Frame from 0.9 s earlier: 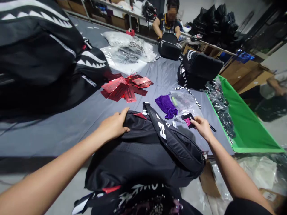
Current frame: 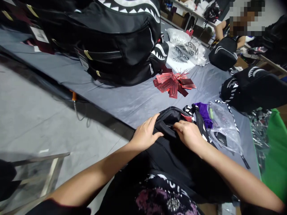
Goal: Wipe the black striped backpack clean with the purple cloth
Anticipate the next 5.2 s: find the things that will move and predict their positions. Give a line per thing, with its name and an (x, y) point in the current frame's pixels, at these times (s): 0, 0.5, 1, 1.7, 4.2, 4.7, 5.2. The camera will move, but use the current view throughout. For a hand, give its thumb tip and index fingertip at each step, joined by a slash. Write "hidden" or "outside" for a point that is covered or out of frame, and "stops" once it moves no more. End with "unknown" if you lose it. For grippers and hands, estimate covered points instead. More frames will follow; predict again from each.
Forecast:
black backpack with striped straps: (179, 152) (177, 146) (177, 152) (255, 118) hidden (212, 75) (212, 75)
black backpack with striped straps: (119, 36) (119, 36) (119, 36) hidden hidden (165, 129) (158, 121)
right hand: (176, 128)/(174, 132) (168, 123)/(164, 123) (196, 134)/(192, 135) outside/(274, 210) unknown

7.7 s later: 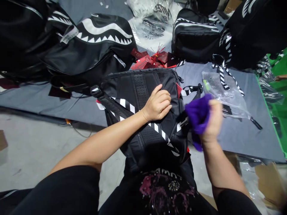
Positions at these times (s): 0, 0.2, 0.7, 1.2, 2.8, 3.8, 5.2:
black backpack with striped straps: (143, 116) (142, 117) (143, 115) (156, 119) (155, 112) (142, 114) (141, 106)
purple cloth: (198, 117) (184, 121) (182, 112) (186, 112) (182, 104) (181, 118) (181, 112)
right hand: (189, 111)/(188, 106) (174, 124)/(173, 115) (178, 118)/(182, 105) (175, 116)/(180, 105) (176, 112)/(178, 101) (175, 122)/(180, 108) (174, 109)/(186, 90)

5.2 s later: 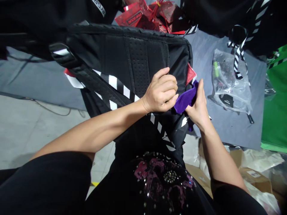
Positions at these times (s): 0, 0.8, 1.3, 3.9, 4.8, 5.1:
black backpack with striped straps: (135, 87) (134, 83) (134, 81) hidden (173, 144) (169, 135)
purple cloth: (187, 100) (186, 103) (181, 93) hidden (203, 130) (231, 118)
right hand: (179, 96)/(200, 71) (181, 105)/(196, 83) (176, 95)/(192, 68) unknown

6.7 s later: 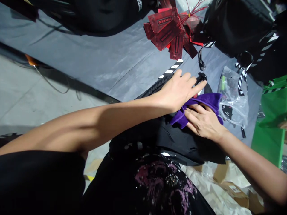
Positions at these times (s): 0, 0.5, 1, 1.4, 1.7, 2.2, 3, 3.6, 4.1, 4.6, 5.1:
black backpack with striped straps: (168, 128) (170, 128) (170, 125) (168, 128) (171, 131) (177, 137) (171, 131) (166, 132) (164, 130) (164, 128) (162, 125)
purple cloth: (200, 109) (199, 107) (226, 116) (201, 105) (201, 106) (198, 106) (198, 108) (192, 106) stops
left hand: (188, 93)/(205, 81) (188, 100)/(205, 81) (185, 101)/(205, 83) (189, 95)/(204, 82) (181, 98)/(207, 81) (167, 101)/(193, 76) (162, 94)/(184, 71) (163, 91)/(183, 71) (163, 91)/(182, 71) (163, 91)/(181, 72) (164, 94)/(182, 72)
right hand: (185, 122)/(183, 114) (186, 120)/(184, 114) (232, 121)/(226, 114) (182, 121)/(182, 114) (183, 122)/(185, 115) (182, 122)/(181, 115) (181, 122)/(179, 115) (164, 121)/(168, 108) (163, 120)/(169, 109) (165, 122)/(167, 108) (161, 121)/(167, 104)

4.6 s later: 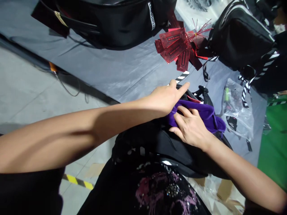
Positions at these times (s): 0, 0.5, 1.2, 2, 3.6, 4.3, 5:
black backpack with striped straps: (170, 137) (169, 134) (174, 135) (171, 137) (177, 138) (178, 140) (185, 146)
purple cloth: (197, 116) (197, 116) (197, 117) (199, 118) (220, 96) stops
left hand: (171, 101)/(189, 84) (172, 104)/(190, 85) (172, 102)/(189, 84) (171, 103)/(189, 84) (176, 100)/(183, 85) (174, 107)/(187, 83) (165, 123)/(163, 96)
right hand: (172, 131)/(174, 117) (168, 130)/(174, 113) (168, 124)/(174, 110) (175, 127)/(177, 113) unknown

